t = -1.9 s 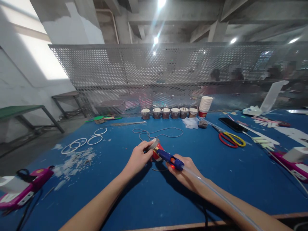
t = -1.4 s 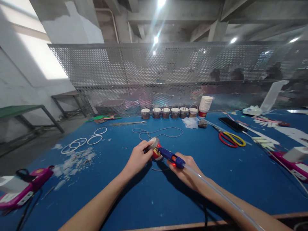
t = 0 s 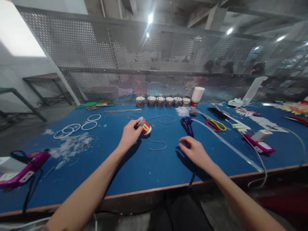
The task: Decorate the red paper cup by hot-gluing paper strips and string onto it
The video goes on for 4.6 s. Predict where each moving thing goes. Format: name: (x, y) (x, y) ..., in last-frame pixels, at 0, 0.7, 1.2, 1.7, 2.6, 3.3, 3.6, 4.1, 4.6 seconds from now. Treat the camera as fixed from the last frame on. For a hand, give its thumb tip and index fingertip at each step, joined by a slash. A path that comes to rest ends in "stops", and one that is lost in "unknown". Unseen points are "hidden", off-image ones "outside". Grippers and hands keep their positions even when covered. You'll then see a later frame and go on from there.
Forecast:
red paper cup: (145, 127) (149, 132) (154, 138) (156, 140) (156, 141) (156, 139) (157, 138) (158, 139) (157, 141)
gray string: (162, 143) (156, 140) (157, 133) (157, 134) (156, 135) (156, 137) (156, 136) (157, 136) (158, 133)
left hand: (140, 128)/(144, 120) (143, 132)/(147, 126) (152, 134)/(152, 131) (153, 137)/(155, 133) (155, 137)/(154, 135) (154, 138)/(153, 136) (156, 138)/(154, 137) (156, 137)/(154, 135) (155, 136)/(154, 135)
right hand: (180, 144)/(178, 143) (157, 140)/(158, 142) (159, 136)/(155, 136) (158, 136)/(155, 137) (158, 136)/(155, 138) (157, 137)/(156, 140) (158, 136)/(158, 140) (158, 135)/(158, 139) (160, 133)/(160, 138)

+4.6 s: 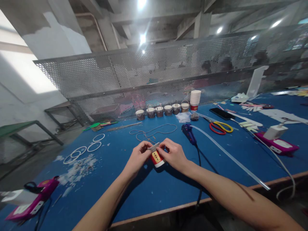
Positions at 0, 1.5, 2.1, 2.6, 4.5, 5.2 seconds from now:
red paper cup: (156, 156) (155, 155) (153, 158) (146, 146) (155, 144) (161, 148)
blue hot glue gun: (189, 133) (189, 133) (189, 133) (189, 133) hidden (182, 137)
left hand: (153, 151)/(153, 150) (154, 149)/(151, 148) (151, 152)/(150, 150) (144, 140)/(140, 140) (153, 140)/(152, 141) (157, 147)/(155, 147)
right hand: (158, 147)/(159, 152) (164, 154)/(162, 156) (160, 146)/(161, 149) (168, 172)/(180, 182) unknown

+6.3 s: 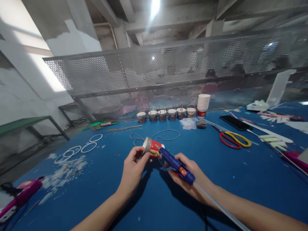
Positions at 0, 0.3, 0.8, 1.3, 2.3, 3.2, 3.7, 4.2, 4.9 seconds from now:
red paper cup: (153, 148) (150, 147) (153, 150) (154, 151) (154, 154) (156, 157) (156, 159) stops
blue hot glue gun: (177, 166) (176, 162) (172, 165) (172, 170) (174, 168) (177, 164) (177, 162) (177, 162) (179, 159)
gray string: (163, 164) (159, 171) (158, 173) (158, 174) (158, 174) (158, 176) (157, 175) hidden hidden
left hand: (151, 153)/(148, 152) (149, 153)/(147, 152) (153, 156)/(152, 156) (153, 157)/(152, 157) (153, 157)/(153, 156) (152, 159)/(154, 159) (150, 160)/(152, 161) (149, 161)/(151, 160) (147, 160)/(149, 161)
right hand: (170, 172)/(171, 167) (172, 167)/(174, 169) (170, 169)/(177, 174) (171, 173)/(175, 178) (172, 171)/(179, 177) (173, 168)/(182, 176) (174, 166)/(184, 174) (173, 167)/(184, 175) (175, 165)/(185, 174)

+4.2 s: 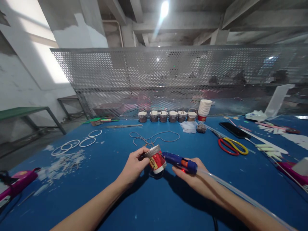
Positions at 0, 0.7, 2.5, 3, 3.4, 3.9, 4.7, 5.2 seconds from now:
red paper cup: (156, 159) (155, 160) (151, 143) (151, 145) (159, 162) (156, 166) (156, 169) (156, 170)
blue hot glue gun: (180, 162) (182, 159) (172, 146) (176, 147) (183, 142) (175, 147) stops
gray string: hidden hidden (159, 155) (160, 155) (168, 152) (166, 157) (166, 158) (164, 159)
left hand: (149, 160)/(151, 159) (148, 159)/(149, 159) (149, 151)/(152, 148) (151, 153)/(153, 154) (155, 157)/(157, 157) (155, 158)/(156, 158) (154, 162)/(152, 163) (153, 163)/(151, 164)
right hand: (173, 167)/(183, 176) (175, 165)/(185, 175) (158, 153)/(163, 147) (161, 155)/(161, 155) (171, 154)/(170, 151) (168, 158)/(171, 156) (168, 158)/(169, 156) (166, 159)/(167, 157)

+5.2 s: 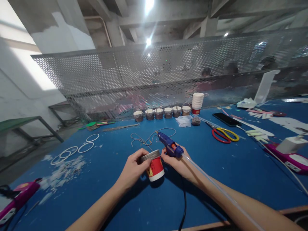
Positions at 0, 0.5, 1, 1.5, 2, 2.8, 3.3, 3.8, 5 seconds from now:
red paper cup: (154, 166) (154, 167) (155, 167) (158, 160) (157, 162) (151, 148) (150, 149) (152, 152) (152, 155)
blue hot glue gun: (170, 145) (170, 146) (170, 146) (171, 144) (170, 145) (175, 143) (178, 149) (175, 160) (175, 163)
gray string: (161, 155) (161, 156) (161, 156) (162, 154) (161, 155) (158, 167) (157, 171) (156, 172) (155, 174)
left hand: (151, 160)/(149, 162) (150, 161)/(151, 161) (152, 163)/(153, 162) (154, 161)/(155, 164) (152, 162)/(154, 165) (148, 153)/(150, 155) (144, 153)/(149, 157) (148, 156)/(151, 155) (148, 157)/(152, 155)
right hand: (162, 155)/(164, 153) (161, 156)/(163, 154) (161, 157)/(163, 155) (162, 154)/(164, 153) (161, 155)/(164, 154) (163, 150)/(163, 151) (171, 153)/(176, 163) (168, 164)/(178, 168) (169, 166)/(178, 170)

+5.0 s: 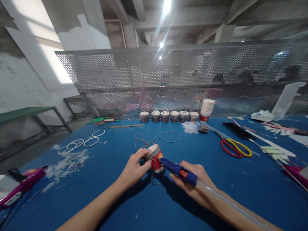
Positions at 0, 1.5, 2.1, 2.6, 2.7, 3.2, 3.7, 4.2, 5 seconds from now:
red paper cup: (155, 158) (157, 159) (156, 162) (156, 163) (155, 163) (152, 157) (153, 156) (159, 159) (164, 177)
blue hot glue gun: (179, 171) (180, 165) (182, 163) (183, 159) (185, 157) (193, 155) (195, 153) stops
gray string: (157, 180) (157, 180) (156, 181) (154, 180) (152, 177) (154, 179) (155, 177) (158, 179) (169, 176)
left hand: (150, 161)/(155, 159) (150, 161)/(154, 160) (149, 162)/(153, 159) (148, 162)/(151, 159) (147, 161)/(150, 158) (144, 157)/(148, 156) (149, 156)/(151, 153) (152, 159)/(156, 158) (159, 178)/(162, 173)
right hand: (172, 174)/(182, 179) (180, 170)/(184, 175) (179, 168)/(182, 172) (181, 167)/(187, 171) (182, 164)/(189, 170) (188, 151)/(189, 157) unknown

